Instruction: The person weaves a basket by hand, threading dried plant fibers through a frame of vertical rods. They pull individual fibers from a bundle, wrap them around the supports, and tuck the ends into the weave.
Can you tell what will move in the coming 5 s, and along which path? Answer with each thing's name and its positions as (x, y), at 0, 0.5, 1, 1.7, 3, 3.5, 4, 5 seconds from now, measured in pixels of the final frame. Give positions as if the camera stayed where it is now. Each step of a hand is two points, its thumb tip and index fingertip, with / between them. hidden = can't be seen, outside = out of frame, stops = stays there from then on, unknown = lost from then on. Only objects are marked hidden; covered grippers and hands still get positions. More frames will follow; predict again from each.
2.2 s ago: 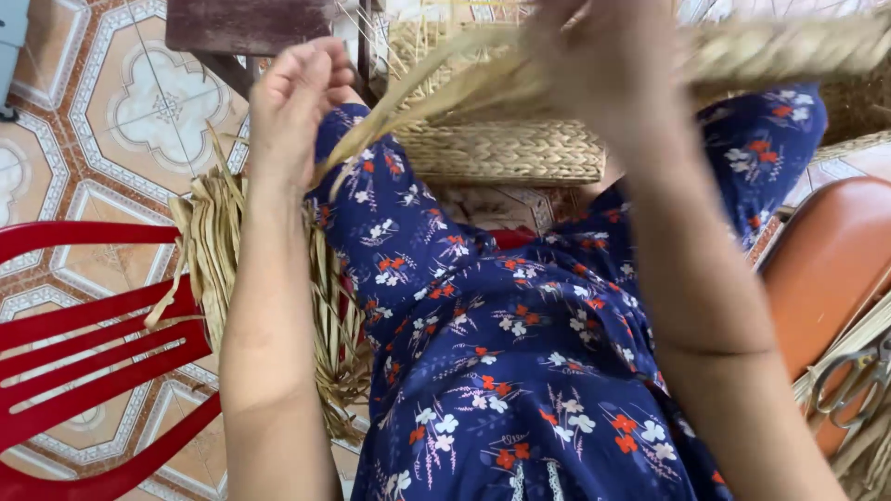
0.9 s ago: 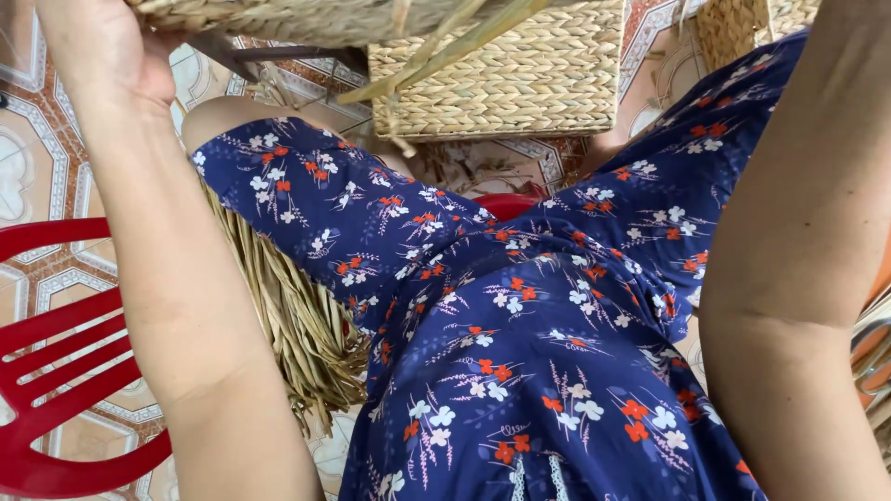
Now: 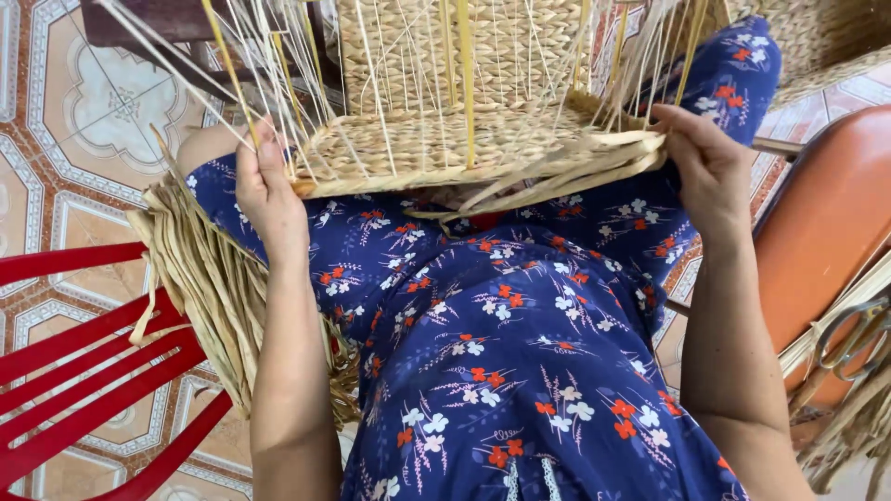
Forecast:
unfinished woven basket with yellow rod frame: (466, 97) (448, 92) (443, 97) (437, 88) (433, 89) (437, 91) (443, 92) (436, 88)
left hand: (264, 142)/(265, 119) (231, 146)/(194, 121) (583, 145)/(580, 138) (603, 143)/(607, 136) (586, 162)/(575, 150) (554, 171)/(553, 163) (576, 133)/(593, 127) (532, 180)/(515, 166)
right hand: (670, 131)/(662, 109) (643, 136)/(643, 115) (629, 143)/(630, 115) (635, 126)/(638, 115) (627, 119)/(630, 114) (614, 159)/(614, 120) (612, 147)/(616, 136) (592, 147)/(598, 140)

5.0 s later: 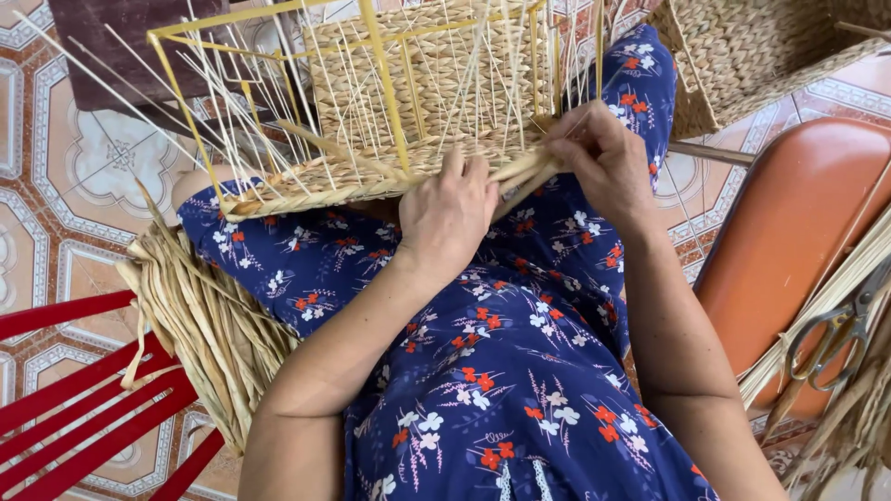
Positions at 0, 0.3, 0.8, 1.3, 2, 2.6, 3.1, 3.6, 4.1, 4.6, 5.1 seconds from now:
left hand: (498, 184)/(481, 172) (450, 204)/(426, 202) (423, 285)/(404, 274) (570, 232)/(530, 180) (514, 160)/(508, 162) (527, 147)/(528, 145) (530, 189)/(529, 150) (509, 210)/(516, 144) (486, 169)/(477, 144) (532, 135)/(525, 132) (472, 169)/(466, 145)
right hand: (551, 148)/(556, 141) (563, 134)/(571, 132) (559, 139)/(569, 138) (581, 131)/(583, 125) (555, 159)/(546, 129) (548, 140)/(555, 128) (547, 152)/(538, 145) (548, 131)/(557, 131) (515, 166)/(514, 143) (538, 133)/(540, 128) (527, 153)/(516, 138)

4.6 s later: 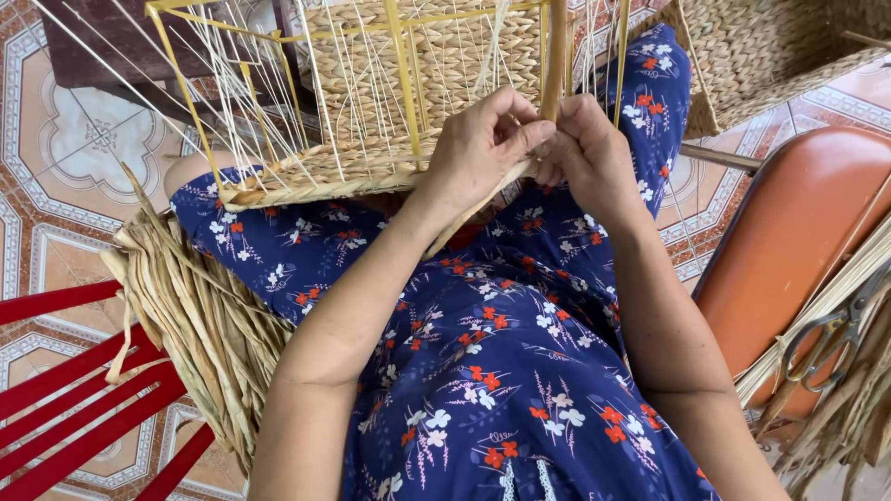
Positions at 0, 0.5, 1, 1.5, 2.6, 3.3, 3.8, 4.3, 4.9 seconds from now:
left hand: (541, 133)/(533, 130) (480, 166)/(475, 141) (492, 171)/(493, 161) (525, 200)/(501, 176) (500, 229)/(467, 145) (457, 174)/(466, 154) (485, 169)/(470, 167) (495, 187)/(482, 160) (454, 203)/(445, 150)
right hand: (547, 132)/(549, 127) (535, 151)/(525, 136) (562, 121)/(568, 111) (505, 150)/(512, 136) (508, 147)/(507, 139) (518, 142)/(519, 133) (492, 145)/(496, 138) (484, 149)/(478, 137) (481, 140)/(496, 125)

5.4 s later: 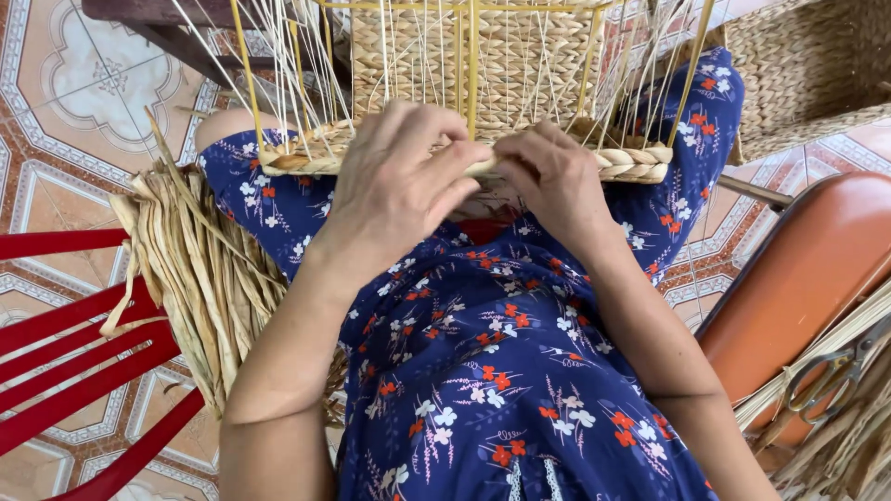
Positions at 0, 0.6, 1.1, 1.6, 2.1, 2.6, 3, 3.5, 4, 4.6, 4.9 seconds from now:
left hand: (484, 179)/(480, 152) (523, 127)/(513, 131) (465, 163)/(467, 148) (464, 156)/(465, 138) (487, 172)/(466, 142) (467, 128)/(460, 90) (463, 127)/(458, 112) (417, 158)/(427, 170) (474, 186)/(462, 136) (479, 180)/(454, 168) (455, 117)/(459, 134)
right hand: (499, 165)/(503, 148) (535, 132)/(537, 121) (509, 152)/(502, 139) (526, 119)/(522, 112) (496, 126)/(499, 114) (491, 128)/(495, 108) (491, 135)/(494, 115) (504, 133)/(494, 116) (500, 140)/(484, 113) (466, 138)/(466, 125) (477, 130)/(476, 123)

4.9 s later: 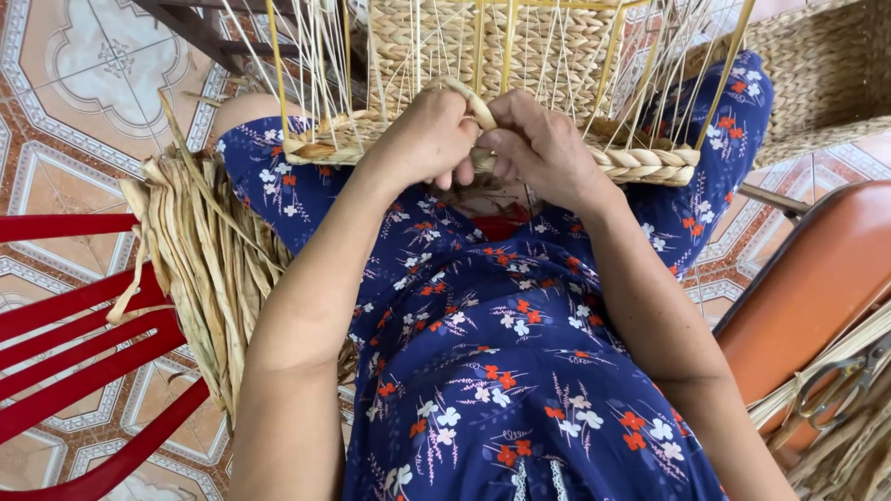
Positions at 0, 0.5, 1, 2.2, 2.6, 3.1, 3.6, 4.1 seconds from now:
long dried fiber strand: hidden hidden hidden (406, 279) (424, 300) (115, 402) (197, 394) (247, 283)
dried fiber strand with bent tip: (136, 281) (136, 281) (136, 281) (136, 281) (136, 281) (136, 281) (94, 260) (384, 237)
left hand: (471, 120)/(473, 137) (480, 162)/(484, 160) (415, 185)/(397, 180) (439, 328)/(439, 314) (335, 260)/(348, 236) outside (90, 293)/(98, 307) (352, 289)/(351, 286)
right hand: (493, 134)/(492, 126) (480, 130)/(474, 124) (488, 140)/(491, 139) (394, 266)/(369, 228) (399, 271)/(391, 266) (449, 207)/(438, 206) (429, 224)/(418, 219) (397, 211)/(366, 192)

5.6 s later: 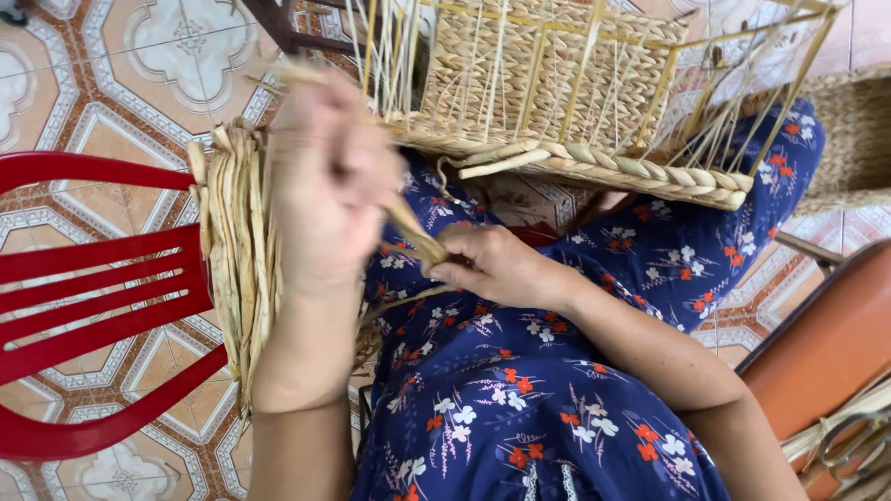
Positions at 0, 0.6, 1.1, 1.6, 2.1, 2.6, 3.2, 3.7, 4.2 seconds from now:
unfinished woven basket with yellow rod frame: (574, 90) (571, 101) (573, 102) (573, 106) (572, 100) (577, 102) (578, 101) (582, 91) (628, 102)
long dried fiber strand: (418, 295) (357, 224) (417, 208) (422, 202) (380, 216) (490, 182) (387, 217) (467, 217) (467, 217)
dried fiber strand with bent tip: (404, 223) (518, 169) (397, 212) (400, 209) (552, 170) (522, 164) (531, 181) (540, 197) (540, 197)
left hand: (301, 104)/(355, 113) (500, 177)/(517, 164) (535, 152)/(530, 148) (544, 167)/(535, 153) (521, 218)/(520, 166) (523, 125)/(499, 116) (535, 159)/(527, 162) (348, 123)/(324, 95) (415, 164)/(405, 136)
right hand: (437, 274)/(431, 265) (539, 205)/(528, 191) (563, 159)/(567, 152) (558, 195)/(566, 189) (552, 131)/(557, 136) (523, 150)/(526, 139) (536, 141)/(535, 137) (825, 154)/(850, 133) (823, 176)/(819, 159)

